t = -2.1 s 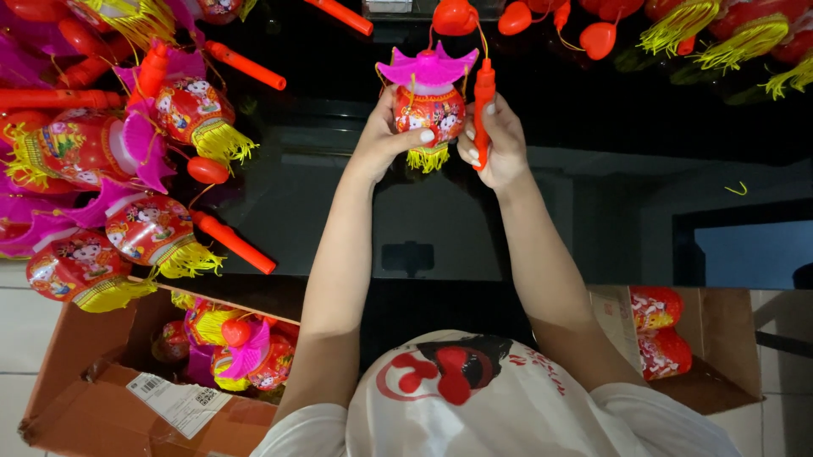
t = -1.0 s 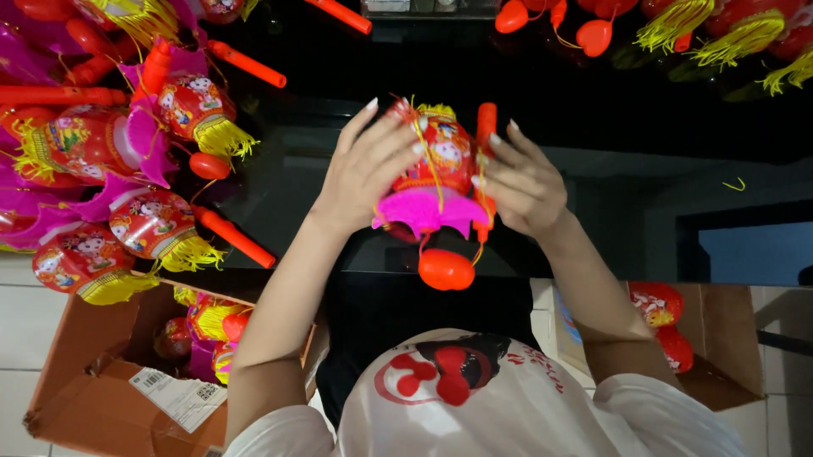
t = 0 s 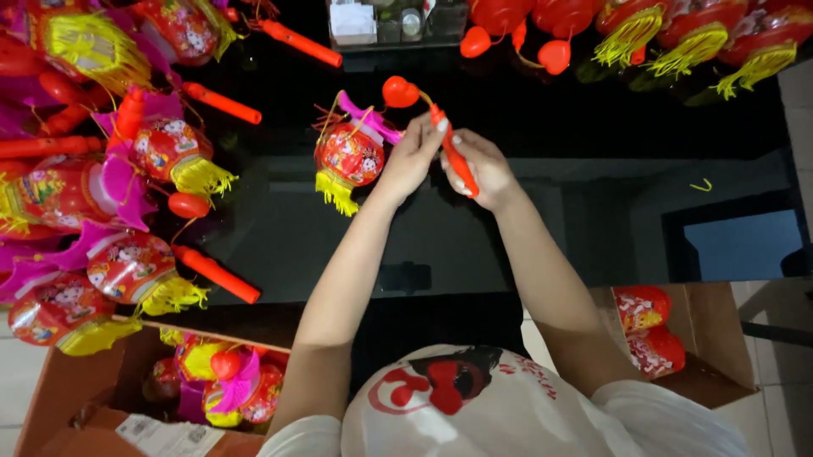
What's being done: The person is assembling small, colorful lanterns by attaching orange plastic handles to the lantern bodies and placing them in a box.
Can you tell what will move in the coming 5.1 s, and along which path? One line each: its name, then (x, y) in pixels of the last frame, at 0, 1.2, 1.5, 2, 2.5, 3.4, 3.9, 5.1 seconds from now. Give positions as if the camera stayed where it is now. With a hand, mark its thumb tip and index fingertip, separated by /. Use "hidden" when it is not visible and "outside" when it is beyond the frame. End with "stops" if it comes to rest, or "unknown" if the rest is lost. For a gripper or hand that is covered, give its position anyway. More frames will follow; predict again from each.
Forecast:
orange plastic lantern handle: (453, 152) (426, 129) (431, 128) (432, 132) (435, 132) (409, 181) (427, 78) (433, 120)
blue and white AA battery: hidden hidden hidden hidden hidden (386, 139) (403, 150) hidden
left hand: (447, 122)/(440, 114) (401, 110)/(404, 104) (396, 107)/(400, 103) (398, 110)/(402, 104) (399, 109)/(404, 105) (368, 105)/(379, 108) (401, 114)/(428, 108) (393, 104)/(392, 114)
right hand: (455, 138)/(443, 140) (459, 134)/(451, 145) (453, 139)/(457, 116) (450, 144)/(456, 122) (448, 145)/(464, 119) (408, 186)/(406, 184) (418, 62)/(423, 76) (430, 130)/(443, 101)

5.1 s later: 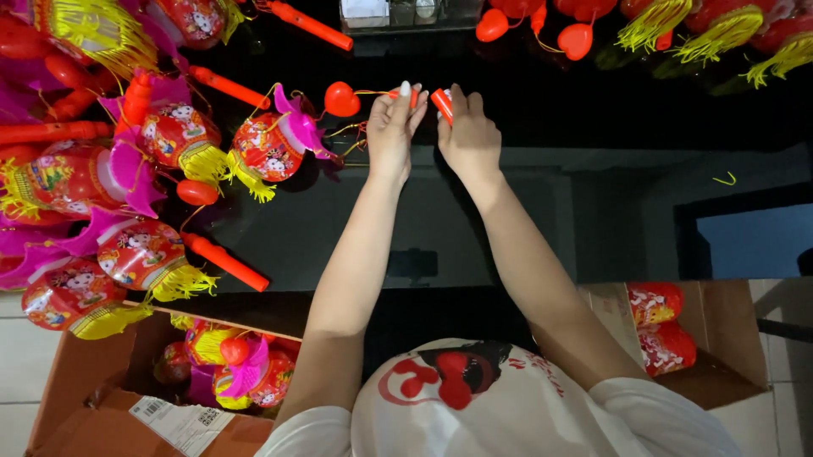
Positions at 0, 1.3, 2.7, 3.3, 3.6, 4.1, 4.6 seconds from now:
red lantern with pink roof and yellow tassel: (269, 146) (269, 146) (269, 146) (269, 146) (269, 146) (269, 146) (307, 179)
orange plastic lantern handle: (445, 107) (418, 116) (420, 113) (421, 111) (417, 112) (425, 112) (433, 131)
left hand: (404, 89)/(403, 99) (383, 86)/(395, 77) (383, 90)/(390, 71) (390, 91)/(395, 72) (389, 94)/(398, 75) (405, 100)/(415, 82) (360, 199)/(287, 90)
right hand: (442, 116)/(456, 87) (431, 137)/(433, 123) (435, 131)/(446, 125) (436, 125)/(446, 113) (442, 117)/(441, 140) (439, 122)/(439, 127) (454, 136)/(450, 134)

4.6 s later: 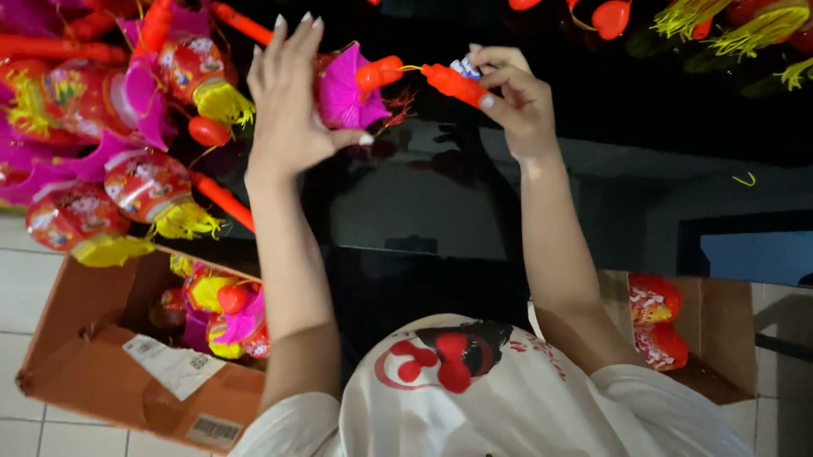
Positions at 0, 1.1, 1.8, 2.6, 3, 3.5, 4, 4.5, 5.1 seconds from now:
red lantern with pink roof and yellow tassel: (337, 91) (409, 138) (386, 191) (214, 338) (214, 355) stops
orange plastic lantern handle: (460, 86) (457, 105) (438, 194) (211, 304) (200, 321) (207, 316) (215, 312) stops
left hand: (379, 146)/(318, 24) (432, 150)/(413, 112) (396, 249)/(389, 201) (208, 342)/(205, 344) (192, 339)/(148, 362) (171, 73)/(127, 83) (159, 29)/(147, 37) (53, 52)/(71, 58) (61, 69)/(69, 74)
right hand: (481, 93)/(477, 91) (468, 116)/(446, 98) (432, 202)/(432, 199) (230, 322)/(217, 301) (239, 329)/(222, 319) (385, 108)/(382, 89) (371, 104)/(371, 84) (371, 102)/(374, 78) (296, 185)/(285, 52)

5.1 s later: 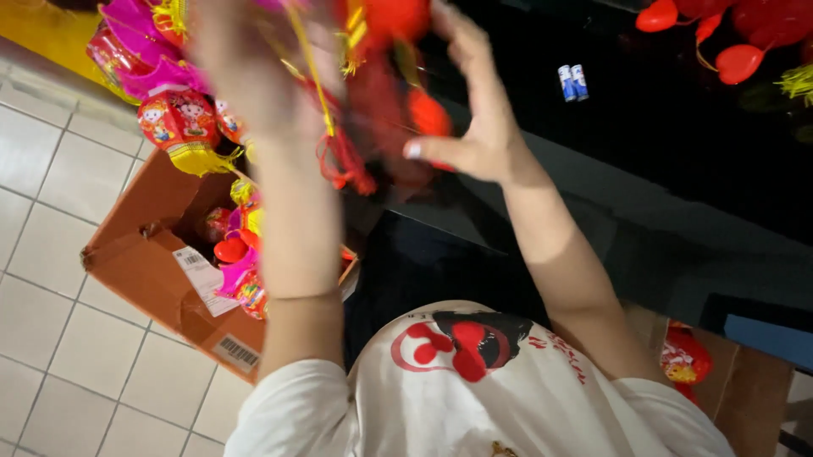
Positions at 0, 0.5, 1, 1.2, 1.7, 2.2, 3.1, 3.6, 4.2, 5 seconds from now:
red lantern with pink roof and yellow tassel: (375, 25) (395, 57) (531, 69) (502, 97) (530, 145) (529, 154) (514, 120) (475, 70) (454, 51) (476, 71)
orange plastic lantern handle: hidden hidden (605, 82) (582, 106) hidden hidden hidden (552, 151) (550, 71) (549, 88)
left hand: outside (459, 70)/(493, 35) (448, 120)/(410, 62) (471, 104)/(462, 14) (524, 72)/(505, 28) (532, 93)/(522, 106) (499, 191)/(515, 118) (469, 118)/(476, 73) (461, 93)/(457, 48) (466, 109)/(479, 62)
right hand: (406, 150)/(442, 14) (520, 86)/(544, 37) (642, 32)/outside (618, 61)/(599, 24) (626, 109)/(593, 60) (619, 98)/(583, 60) (620, 26)/(587, 43) (543, 81)/(537, 65) (554, 88)/(535, 69) (564, 87)/(526, 72)

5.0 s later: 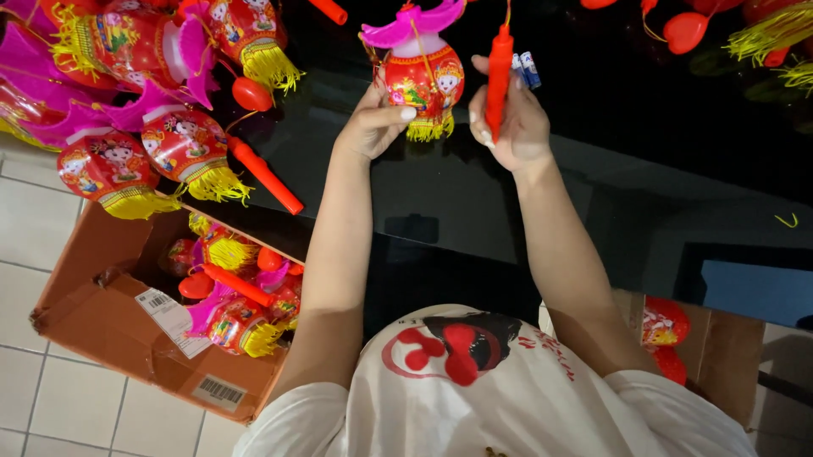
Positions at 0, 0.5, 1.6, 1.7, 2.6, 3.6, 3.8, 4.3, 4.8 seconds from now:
red lantern with pink roof and yellow tassel: (420, 74) (416, 70) (415, 65) (415, 63) (417, 69) (414, 66) (413, 66) (413, 69) (358, 99)
orange plastic lantern handle: (498, 84) (495, 87) (488, 88) (486, 89) (503, 90) (499, 82) (498, 86) (497, 87) (465, 106)
left hand: (415, 115)/(422, 63) (414, 114)/(413, 65) (412, 101)/(405, 48) (413, 102)/(408, 50) (425, 123)/(421, 74) (414, 94)/(398, 44) (412, 96)/(414, 61) (410, 93)/(413, 58) (381, 96)/(329, 107)
right hand: (513, 81)/(472, 68) (505, 84)/(474, 86) (500, 82)/(472, 96) (495, 85)/(468, 95) (512, 83)/(484, 95) (512, 70)/(473, 67) (505, 75)/(480, 92) (506, 71)/(480, 88) (463, 90)/(448, 90)

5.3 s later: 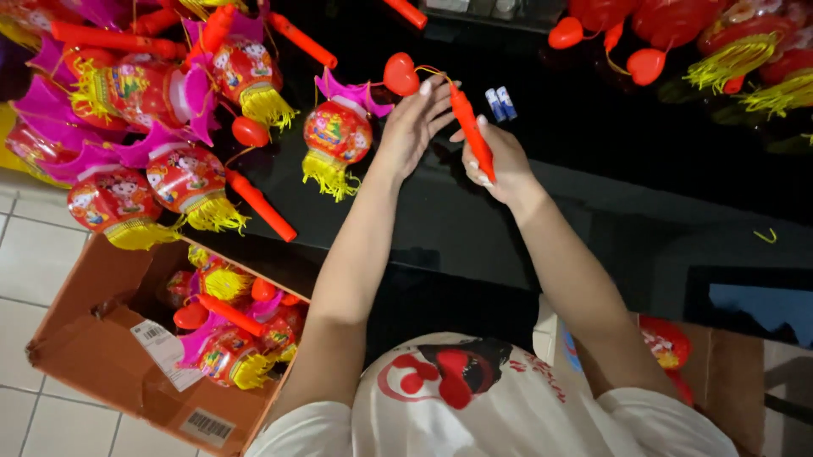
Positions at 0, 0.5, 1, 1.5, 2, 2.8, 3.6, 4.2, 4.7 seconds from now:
blue and white AA battery: (495, 105) (495, 105) (495, 105) (495, 105) (495, 105) (495, 105) (494, 103) (478, 96) (461, 91)
orange plastic lantern handle: (473, 132) (458, 122) (448, 113) (455, 115) (451, 114) (445, 118) (434, 105) (440, 117) (435, 120)
left hand: (426, 86)/(447, 76) (440, 97)/(450, 75) (426, 92)/(434, 81) (416, 90)/(426, 81) (411, 86)/(421, 78) (401, 81)/(414, 79) (421, 84)/(422, 100) (431, 90)/(424, 109) (429, 89)/(424, 108)
right hand: (481, 116)/(455, 141) (467, 134)/(449, 131) (470, 139)/(468, 137) (468, 141)/(481, 124) (463, 145)/(480, 113) (466, 139)/(470, 120) (487, 109)/(494, 86) (478, 102)/(487, 68) (467, 95)/(470, 65)

